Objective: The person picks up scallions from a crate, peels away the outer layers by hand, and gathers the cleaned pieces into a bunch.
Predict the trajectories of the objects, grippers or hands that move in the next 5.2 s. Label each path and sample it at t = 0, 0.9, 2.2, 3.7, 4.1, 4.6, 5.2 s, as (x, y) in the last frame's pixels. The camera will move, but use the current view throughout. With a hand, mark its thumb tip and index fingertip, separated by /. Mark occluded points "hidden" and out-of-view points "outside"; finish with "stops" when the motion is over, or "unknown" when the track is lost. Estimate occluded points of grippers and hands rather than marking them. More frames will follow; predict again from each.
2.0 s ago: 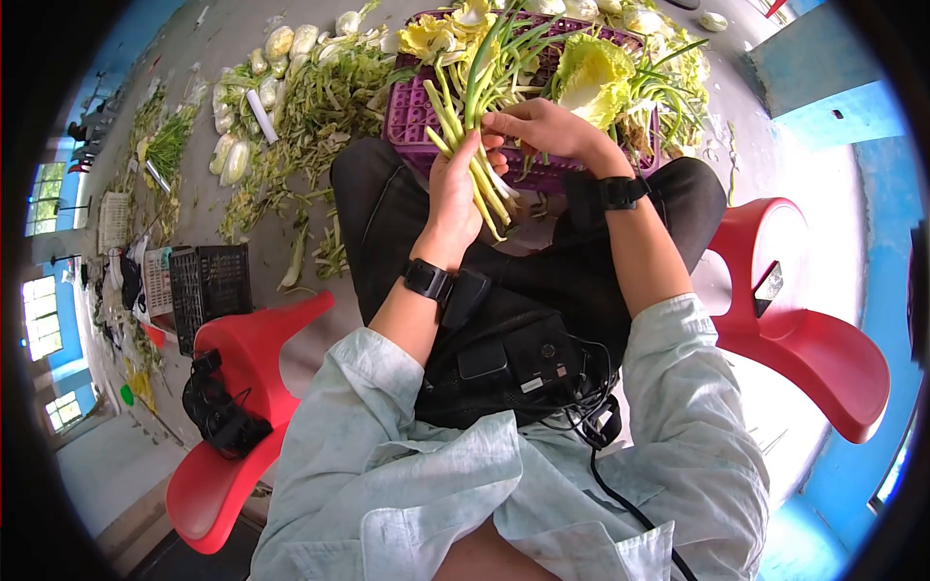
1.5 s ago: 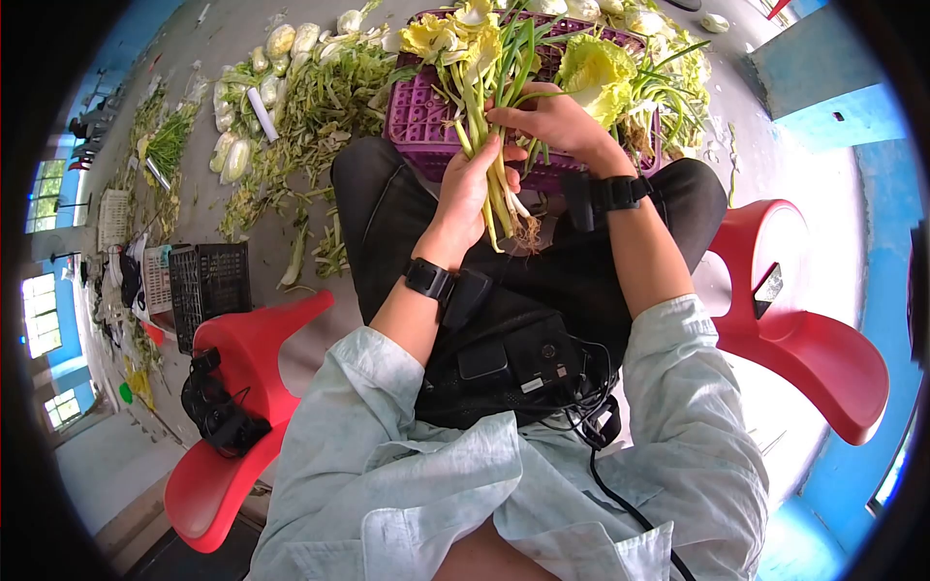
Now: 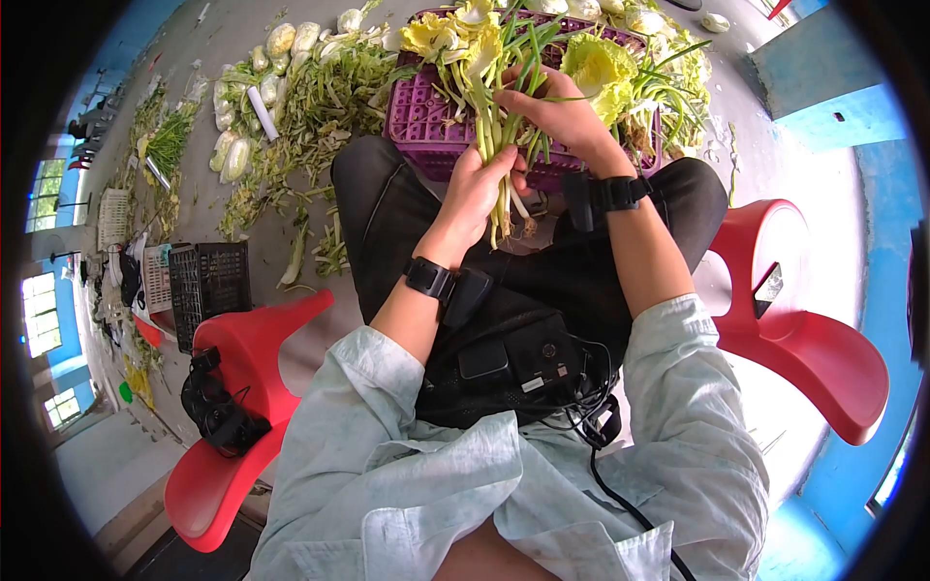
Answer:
bunch of scallions: (493, 150) (487, 148) (453, 158) stops
long leafy scallion: hidden hidden hidden hidden (506, 67) (512, 33) (508, 4)
left hand: (515, 147)/(519, 148) (508, 142)/(510, 146) (475, 137)/(474, 148) (478, 139)/(479, 149) stops
right hand: (500, 96)/(502, 88) (515, 85)/(517, 86) (509, 145)/(504, 131) (526, 82)/(522, 77) (532, 69)/(531, 63) (564, 53)/(561, 49) (565, 44)/(566, 43)

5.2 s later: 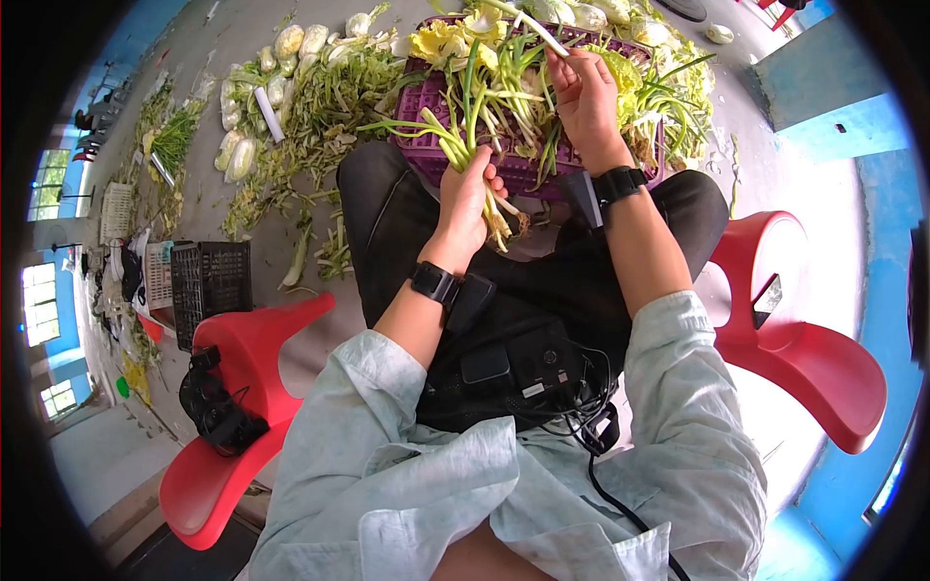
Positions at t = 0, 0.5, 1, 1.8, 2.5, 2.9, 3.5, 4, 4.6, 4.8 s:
bunch of scallions: (465, 161) (462, 158) (449, 156) (451, 156) (454, 160) (455, 160) (455, 161) (447, 160) (472, 151) (480, 149)
long leafy scallion: (517, 15) (475, 48) (428, 115) (434, 125) (424, 141) (420, 141) (420, 140) (410, 139) hidden hidden
left hand: (487, 149)/(489, 156) (478, 145)/(482, 152) (456, 144)/(466, 138) (465, 139)/(470, 132) (470, 141)/(472, 135) (466, 139)/(472, 132) (465, 137)/(478, 130) (454, 141)/(453, 136) (489, 142)/(493, 136) (501, 147)/(506, 143)
right hand: (572, 56)/(573, 55) (529, 85)/(529, 82) (511, 172)/(501, 158) (502, 184)/(502, 167) (491, 157)/(499, 162) (498, 170)/(496, 159) (498, 164)/(499, 151) (516, 182)/(514, 170) (486, 139)/(482, 129) (490, 133)/(488, 125)

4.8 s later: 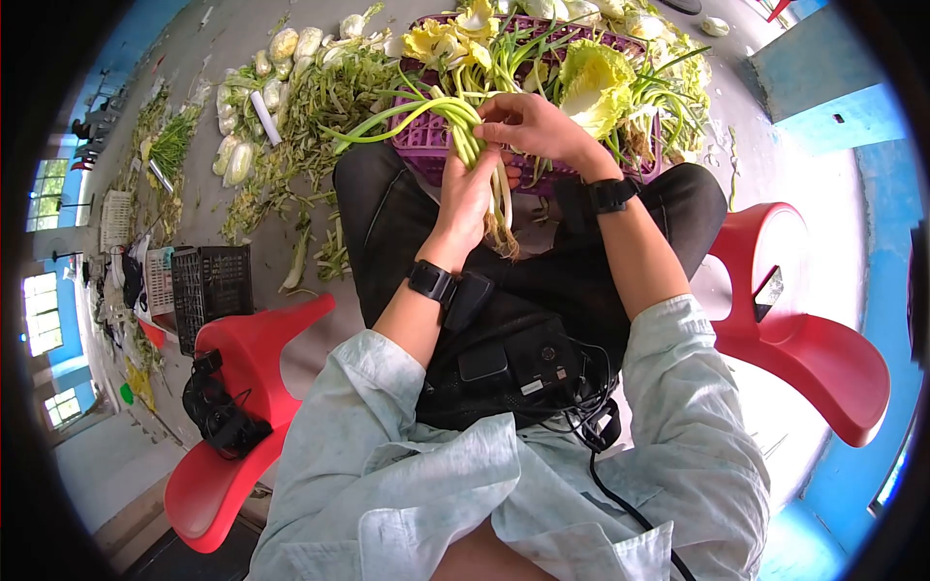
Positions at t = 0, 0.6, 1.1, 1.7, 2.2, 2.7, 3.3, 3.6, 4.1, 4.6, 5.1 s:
right hand: (482, 131)/(480, 123) (489, 125)/(491, 117) (493, 108)/(494, 98) (501, 87)/(499, 81) (529, 90)/(527, 72) (526, 84)/(515, 75) (496, 114)/(495, 111) (497, 112)/(489, 113) (495, 109)/(486, 108) (484, 122)/(487, 133) (493, 114)/(502, 114)

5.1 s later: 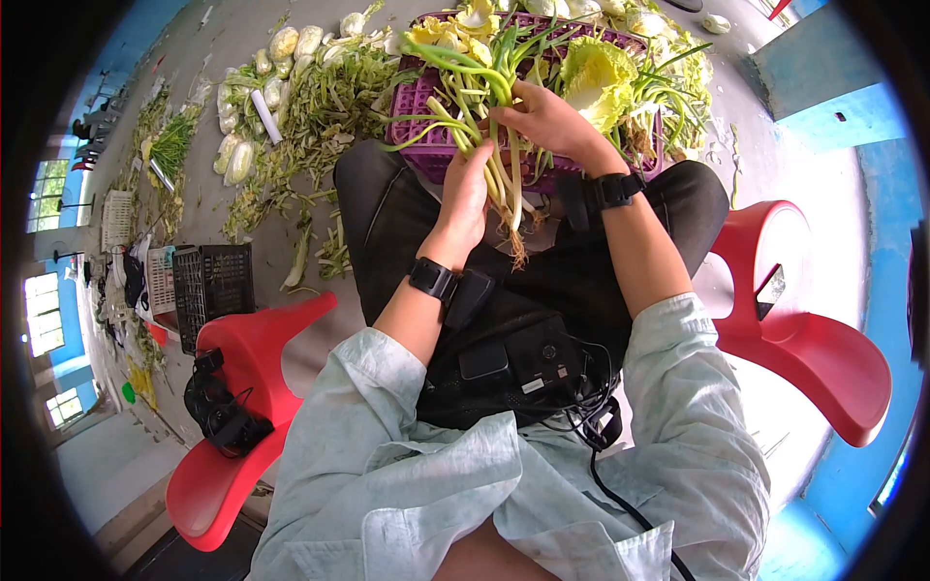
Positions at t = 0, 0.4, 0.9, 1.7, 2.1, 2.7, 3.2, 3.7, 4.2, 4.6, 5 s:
bunch of scallions: (484, 147) (486, 146) (486, 146) (480, 146) (478, 145) (479, 145) (484, 148) (482, 149) (467, 153) stops
thin scallion: hidden hidden hidden hidden hidden hidden hidden hidden hidden (494, 72) (495, 22)
left hand: (486, 141)/(499, 135) (491, 145)/(503, 140) (501, 146)/(513, 144) (490, 146)/(500, 139) (490, 144)/(505, 142) (482, 139)/(496, 135) (491, 146)/(505, 145) (503, 155)/(510, 153) (488, 151)/(488, 149) (481, 146)/(485, 145) (478, 142)/(480, 140)
right hand: (494, 112)/(502, 111) (492, 117)/(507, 116) (482, 118)/(501, 121) (486, 114)/(504, 115) (487, 115)/(497, 124) (476, 130)/(503, 122) (481, 135)/(496, 130) (490, 141)/(493, 132) (515, 112)/(513, 89) (518, 73)/(524, 77) (541, 48)/(541, 47)

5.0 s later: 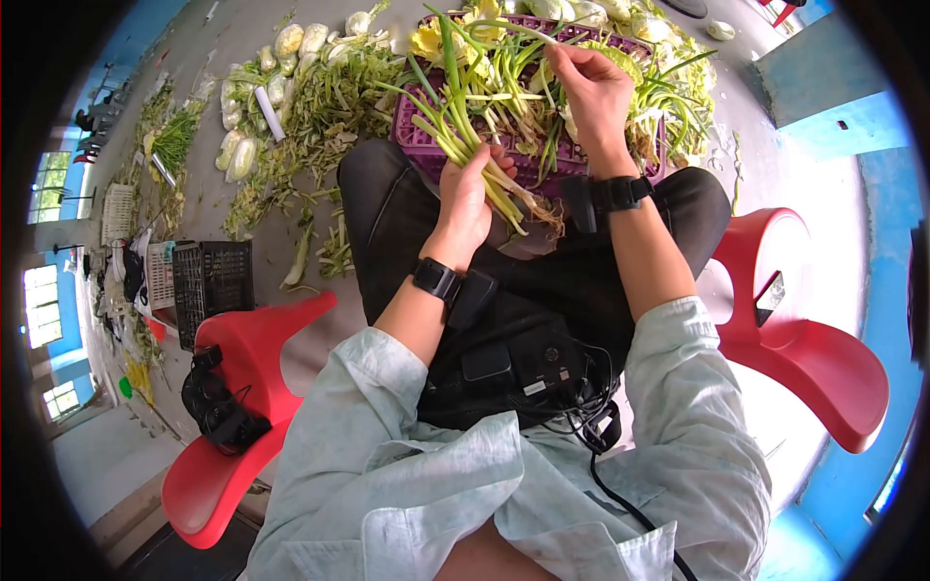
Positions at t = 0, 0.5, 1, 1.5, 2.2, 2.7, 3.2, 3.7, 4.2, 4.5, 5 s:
bunch of scallions: (468, 153) (424, 143) (456, 141) (461, 141) (482, 135) (492, 135) (485, 138) (462, 142) (451, 139) (448, 141) (461, 137)
thin scallion: (506, 25) (442, 132) hidden hidden hidden hidden hidden hidden hidden hidden hidden
pale green scallion stalks: hidden hidden hidden hidden hidden hidden hidden (622, 55) (672, 83) (664, 86) hidden
left hand: (485, 145)/(486, 142) (440, 137)/(455, 128) (471, 134)/(474, 133) (482, 140)/(477, 133) (512, 159)/(477, 107) (482, 138)/(473, 107) (495, 143)/(471, 109) (478, 142)/(458, 116) (467, 138)/(458, 121) (455, 143)/(456, 132) (465, 137)/(472, 122)
right hand: (551, 53)/(550, 51) (512, 152)/(514, 145) (521, 173)/(509, 151) (507, 147)/(496, 126) (476, 137)/(487, 119) (497, 116)/(493, 122) (487, 124)/(488, 125) (653, 54)/(649, 51) (685, 95)/(686, 99) (682, 94)/(673, 93) (669, 98)/(679, 100)

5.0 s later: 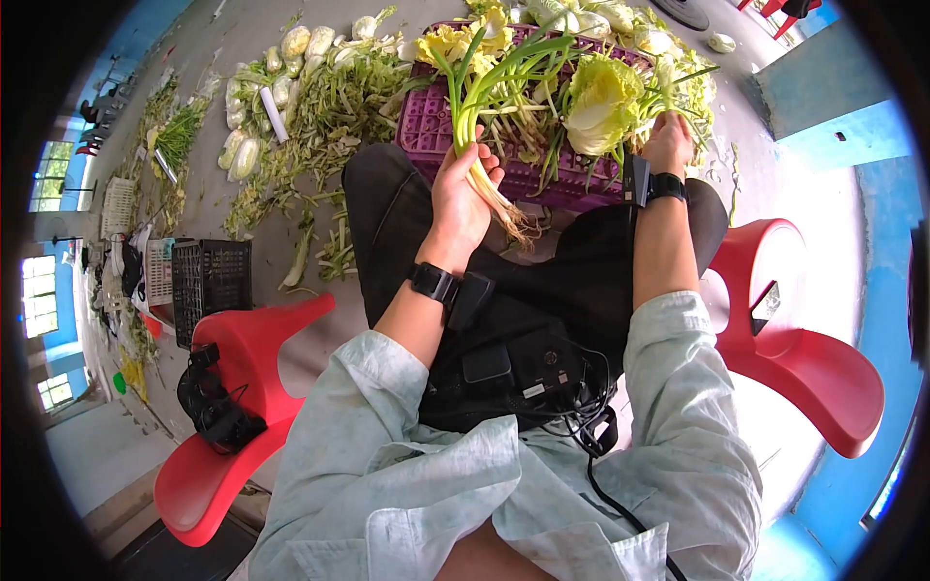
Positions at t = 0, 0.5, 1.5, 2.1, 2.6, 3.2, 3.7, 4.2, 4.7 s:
bunch of scallions: (466, 144) (464, 147) (520, 140) (518, 141) (523, 145) stops
left hand: (470, 144)/(477, 129) (472, 151)/(479, 144) (516, 162)/(521, 165) (518, 164)/(528, 165) (519, 166)/(530, 161) (515, 164)/(527, 171) (509, 159)/(526, 171) (512, 159)/(525, 166) (514, 159)/(524, 163)
right hand: (669, 110)/(678, 112) (652, 102)/(658, 108) (500, 149)/(505, 164) (512, 144)/(514, 159) (504, 148)/(511, 160) (509, 149)/(516, 160) (505, 143)/(517, 158) (514, 147)/(521, 157) (516, 148)/(517, 152)

